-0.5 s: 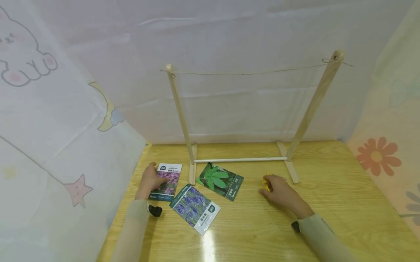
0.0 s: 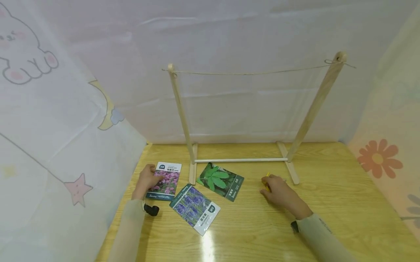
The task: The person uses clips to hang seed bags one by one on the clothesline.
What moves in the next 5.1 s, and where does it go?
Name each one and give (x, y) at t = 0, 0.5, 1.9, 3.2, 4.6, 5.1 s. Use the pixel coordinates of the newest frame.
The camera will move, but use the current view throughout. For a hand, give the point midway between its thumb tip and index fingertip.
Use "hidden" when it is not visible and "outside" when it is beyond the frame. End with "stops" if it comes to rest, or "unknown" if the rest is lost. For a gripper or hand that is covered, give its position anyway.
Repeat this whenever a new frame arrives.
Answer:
pink flower seed packet: (164, 181) (163, 182) (165, 177) (176, 173) (185, 166) (188, 163)
yellow clothespin: (268, 186) (268, 185) (264, 188) (260, 180) (253, 170) (252, 163)
left hand: (161, 171) (159, 172) (159, 168) (165, 164) (175, 156) (178, 153)
right hand: (266, 188) (267, 189) (268, 184) (265, 177) (259, 169) (258, 162)

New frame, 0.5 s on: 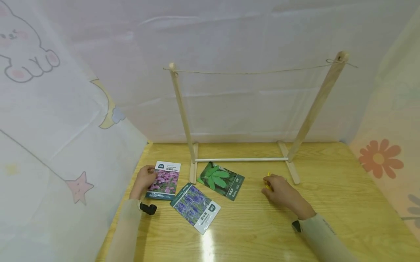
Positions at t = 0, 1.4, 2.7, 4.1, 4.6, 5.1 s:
pink flower seed packet: (163, 180) (166, 176) (176, 172) (186, 165) (188, 162) (190, 158)
yellow clothespin: (268, 185) (264, 187) (261, 180) (254, 169) (253, 163) (250, 159)
left hand: (160, 171) (160, 167) (166, 163) (176, 155) (179, 152) (181, 148)
right hand: (268, 188) (268, 184) (266, 176) (260, 168) (259, 162) (256, 159)

